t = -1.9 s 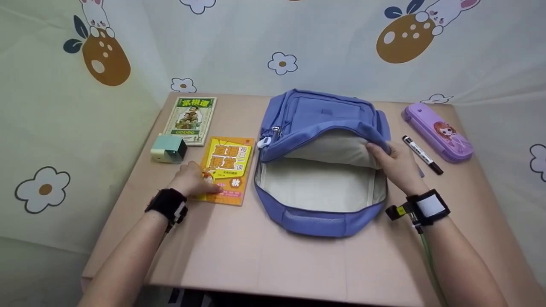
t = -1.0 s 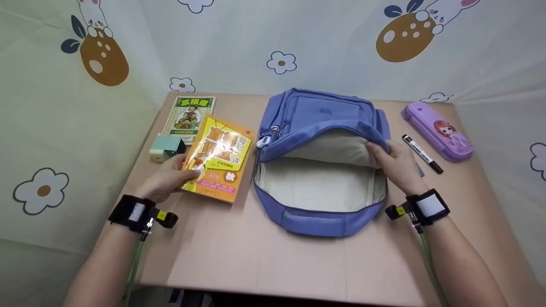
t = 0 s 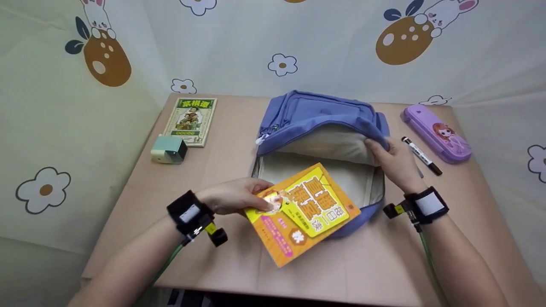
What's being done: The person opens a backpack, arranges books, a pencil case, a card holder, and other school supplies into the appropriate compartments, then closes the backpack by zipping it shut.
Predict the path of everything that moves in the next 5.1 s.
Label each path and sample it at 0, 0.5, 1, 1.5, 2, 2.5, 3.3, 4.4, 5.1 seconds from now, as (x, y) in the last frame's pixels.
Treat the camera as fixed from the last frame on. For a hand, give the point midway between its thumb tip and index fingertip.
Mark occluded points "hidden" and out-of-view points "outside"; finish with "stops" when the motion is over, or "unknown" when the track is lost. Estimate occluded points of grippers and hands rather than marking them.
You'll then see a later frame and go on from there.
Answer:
orange book: (302, 213) (314, 182) (313, 173) stops
left hand: (275, 205) (295, 180) (296, 165) (289, 173) (293, 173) (278, 180) (218, 134) (212, 141) (211, 140)

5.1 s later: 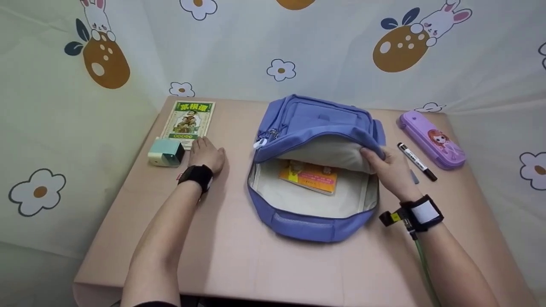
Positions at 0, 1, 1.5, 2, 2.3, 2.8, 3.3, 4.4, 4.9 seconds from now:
green and cream book: (188, 124) (214, 128) (216, 128) (222, 134) (222, 142) (221, 161) (222, 163) (220, 160) (210, 133)
left hand: (209, 144) (226, 151) (216, 140) (222, 147) (224, 156) (224, 176) (212, 181) (197, 173) (187, 151)

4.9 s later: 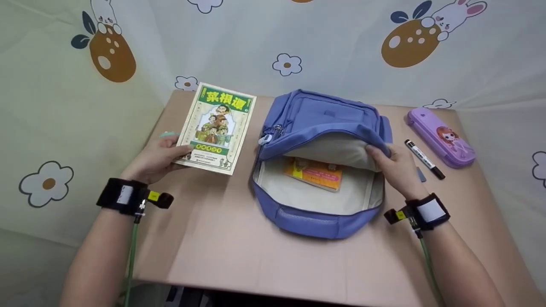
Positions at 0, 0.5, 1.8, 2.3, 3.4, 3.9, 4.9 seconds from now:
green and cream book: (215, 128) (290, 177) (306, 180) (307, 180) (314, 173) (315, 173) (313, 177)
left hand: (192, 146) (248, 178) (283, 183) (284, 183) (288, 173) (289, 177) (278, 154)

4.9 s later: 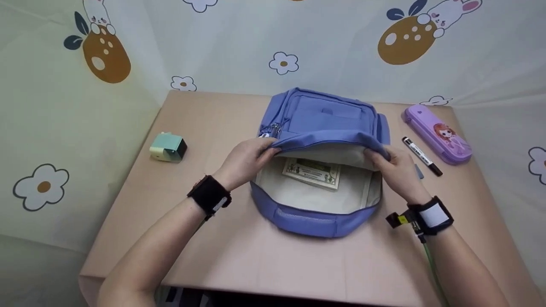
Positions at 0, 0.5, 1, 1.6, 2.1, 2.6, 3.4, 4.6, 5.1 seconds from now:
left hand: (275, 154) (275, 169) (276, 189) (275, 199) (274, 204) (315, 213) (331, 213) (327, 204) (335, 211)
right hand: (368, 161) (367, 167) (363, 182) (359, 199) (357, 203) (356, 202) (381, 183) (379, 172) (379, 170)

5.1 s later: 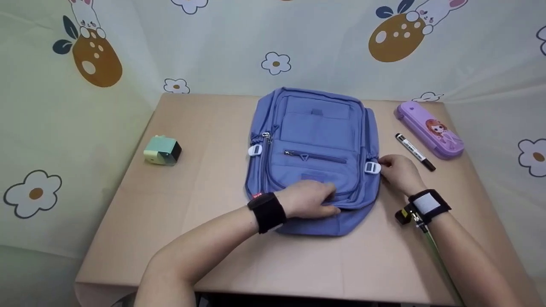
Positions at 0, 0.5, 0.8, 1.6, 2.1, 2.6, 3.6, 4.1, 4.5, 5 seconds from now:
left hand: (330, 209) (335, 209) (335, 210) (351, 213) (354, 200) (351, 200) (332, 204) (333, 204) (332, 209) (309, 205)
right hand: (373, 167) (376, 168) (379, 180) (377, 179) (380, 180) (380, 198) (380, 203) (371, 214) (360, 218) (361, 218)

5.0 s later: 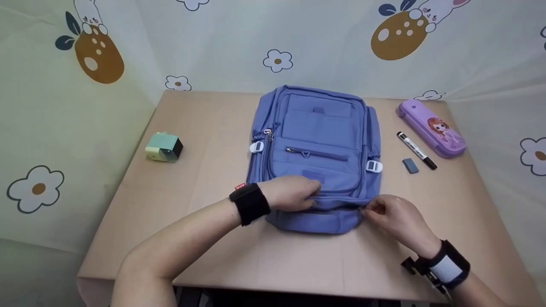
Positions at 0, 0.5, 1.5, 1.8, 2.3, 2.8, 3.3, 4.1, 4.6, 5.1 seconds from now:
left hand: (310, 203) (312, 194) (312, 200) (299, 204) (276, 197) (278, 196) (278, 197) (277, 198) (285, 195) (295, 219)
right hand: (361, 216) (359, 217) (325, 219) (326, 220) (327, 221) (309, 219) (291, 216) (309, 209) stops

